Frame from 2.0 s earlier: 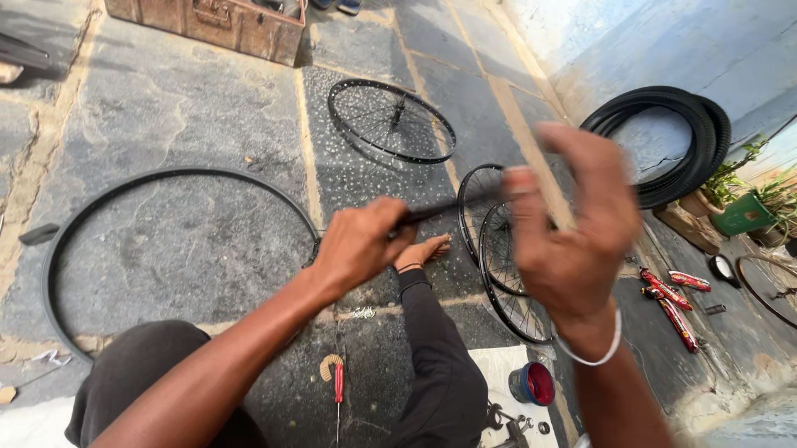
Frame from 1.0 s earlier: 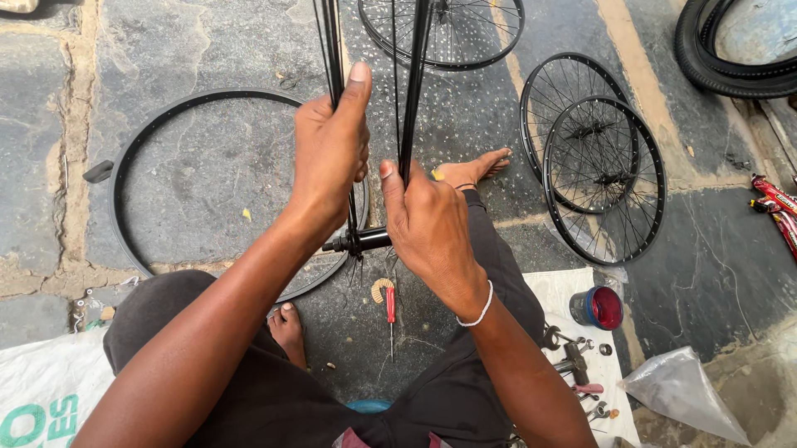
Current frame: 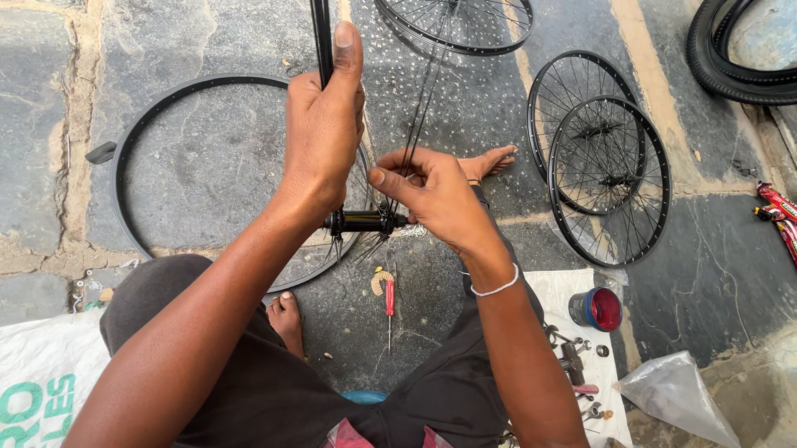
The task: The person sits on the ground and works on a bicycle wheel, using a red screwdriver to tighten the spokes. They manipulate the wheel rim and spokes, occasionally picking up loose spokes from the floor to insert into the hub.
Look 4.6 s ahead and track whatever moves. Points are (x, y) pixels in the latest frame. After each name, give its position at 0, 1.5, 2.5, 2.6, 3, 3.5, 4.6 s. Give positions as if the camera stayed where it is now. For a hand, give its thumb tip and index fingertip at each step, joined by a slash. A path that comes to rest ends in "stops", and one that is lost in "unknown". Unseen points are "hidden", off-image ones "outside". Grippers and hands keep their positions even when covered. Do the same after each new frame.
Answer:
black wheel hub with spokes: (362, 221) (352, 190) (378, 196) (380, 195) (377, 201) (369, 204) (350, 182)
left hand: (341, 39)/(341, 115) (304, 24)/(312, 104) (332, 65)/(340, 130) (363, 76)/(360, 133) (386, 86)/(376, 136) (351, 59)/(354, 127) (348, 63)/(367, 121)
right hand: (371, 178)/(381, 166) (393, 180)/(384, 161) (418, 157)/(406, 143) (380, 167)/(377, 162) (366, 177)/(366, 175) (408, 160)/(393, 174) (409, 204)/(405, 198)

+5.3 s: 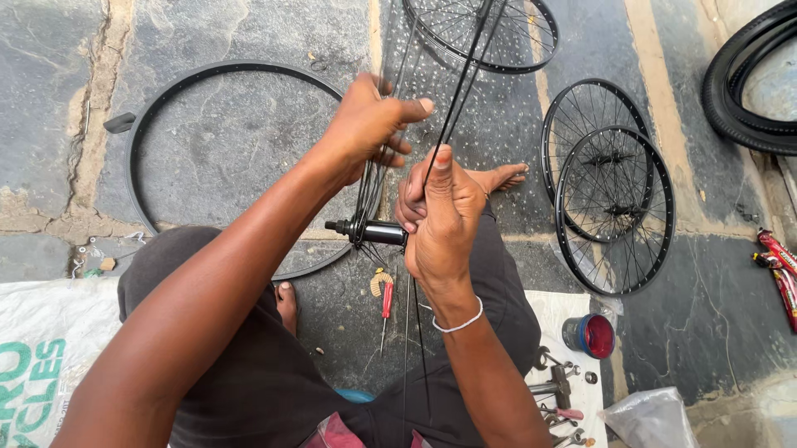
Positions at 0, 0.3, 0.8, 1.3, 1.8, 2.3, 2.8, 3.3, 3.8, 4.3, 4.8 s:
black wheel hub with spokes: (382, 233) (396, 236) (425, 226) (455, 242) (476, 267) (442, 270) (438, 278) (416, 268) (412, 273) (488, 314) (443, 302)
bare black wheel rim: (250, 172) (250, 172) (250, 172) (259, 167) (228, 139) (290, 72) (278, 80) (306, 125) (332, 132) (279, 68) (306, 117)
left hand: (425, 104)/(389, 85) (441, 133)/(399, 107) (467, 176)/(445, 176) (166, 117)/(132, 105) (134, 186)/(81, 165) (284, 20)/outside (325, 63)/(279, 22) (350, 94)/(321, 65) (376, 96)/(319, 27) outside (346, 88)/(313, 47)
right hand: (449, 160)/(421, 196) (475, 162)/(443, 200) (511, 159)/(473, 192) (542, 202)/(509, 218) (571, 226)/(536, 245) (522, 226)/(490, 247) (517, 228)/(483, 251) (468, 205)/(443, 234) (468, 216)/(443, 241) (589, 293)/(547, 305) (514, 249)/(486, 274)

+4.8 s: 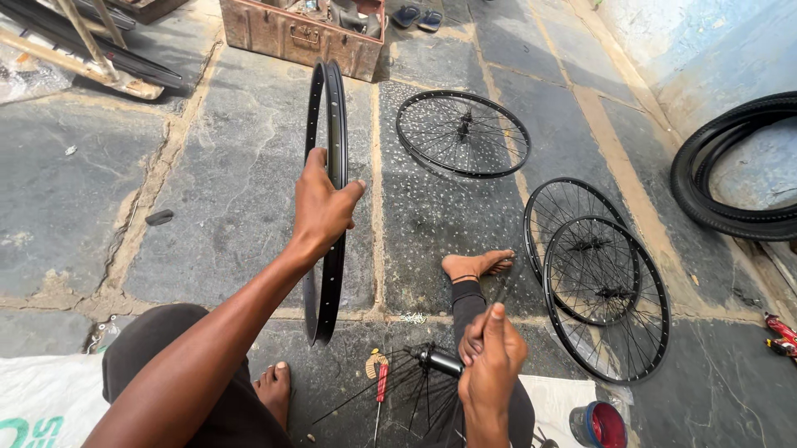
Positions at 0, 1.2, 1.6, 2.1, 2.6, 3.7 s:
black wheel hub with spokes: (442, 362) (364, 296) (367, 288) (368, 285) (380, 268) (376, 232)
bare black wheel rim: (325, 204) (325, 214) (334, 225) (338, 227) (364, 244) (345, 256)
left hand: (356, 183)/(333, 155) (358, 201)/(346, 188) (371, 221)/(356, 208) (366, 217)/(357, 219) (391, 225)/(401, 232) (380, 219)/(388, 232)
right hand: (502, 309)/(480, 334) (376, 241)/(372, 271) (375, 235)/(365, 260) (378, 238)/(373, 267) (438, 258)/(420, 265) (397, 349)/(399, 342)

